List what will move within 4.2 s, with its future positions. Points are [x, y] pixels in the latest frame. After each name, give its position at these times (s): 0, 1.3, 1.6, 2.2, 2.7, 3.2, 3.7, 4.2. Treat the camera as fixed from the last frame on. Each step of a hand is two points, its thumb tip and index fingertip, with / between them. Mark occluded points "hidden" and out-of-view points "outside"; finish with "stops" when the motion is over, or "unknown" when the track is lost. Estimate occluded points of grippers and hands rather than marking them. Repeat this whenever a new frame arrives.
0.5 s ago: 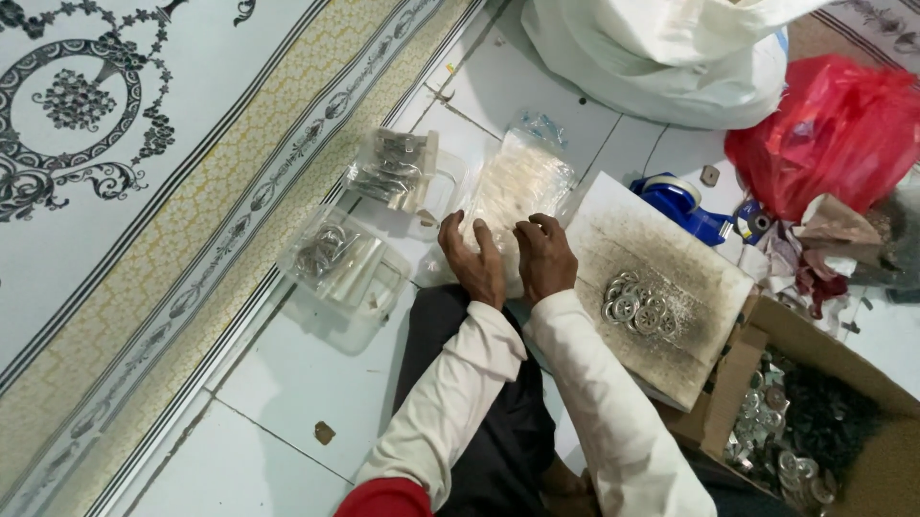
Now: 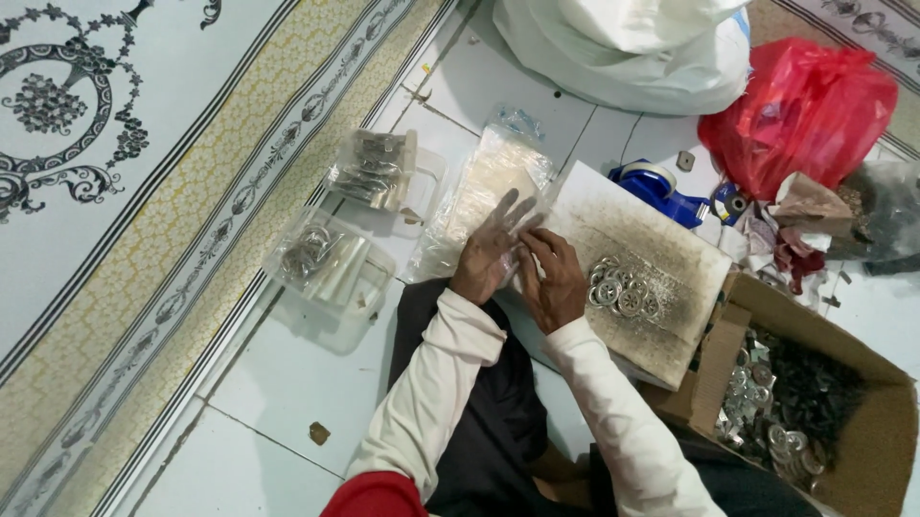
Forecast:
small clear plastic bag: [512, 227] [549, 253] [575, 255] [556, 241] [560, 226] [576, 248] [602, 252] [614, 255]
left hand: [505, 242]/[513, 190] [472, 216]/[499, 207] [444, 195]/[421, 188] [591, 274]/[577, 255] [562, 253]/[564, 246] [572, 269]/[583, 259] [609, 266]/[610, 265] [620, 273]/[615, 277]
right hand: [523, 248]/[521, 236] [608, 263]/[602, 255] [614, 261]/[620, 251] [577, 242]/[574, 256] [591, 268]/[603, 258] [604, 269]/[617, 266] [633, 278]/[648, 265] [630, 297]/[653, 279]

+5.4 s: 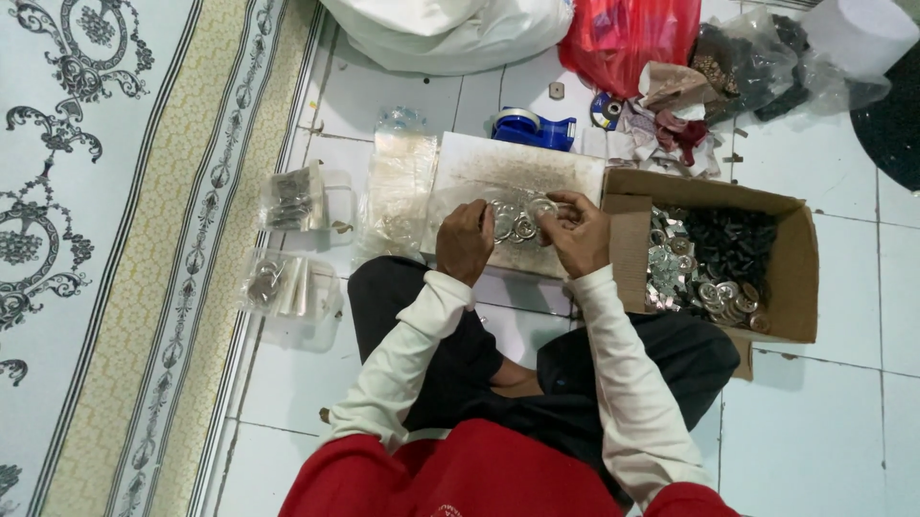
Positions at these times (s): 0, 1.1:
right hand: [539, 211]/[548, 195] [527, 226]/[539, 209]

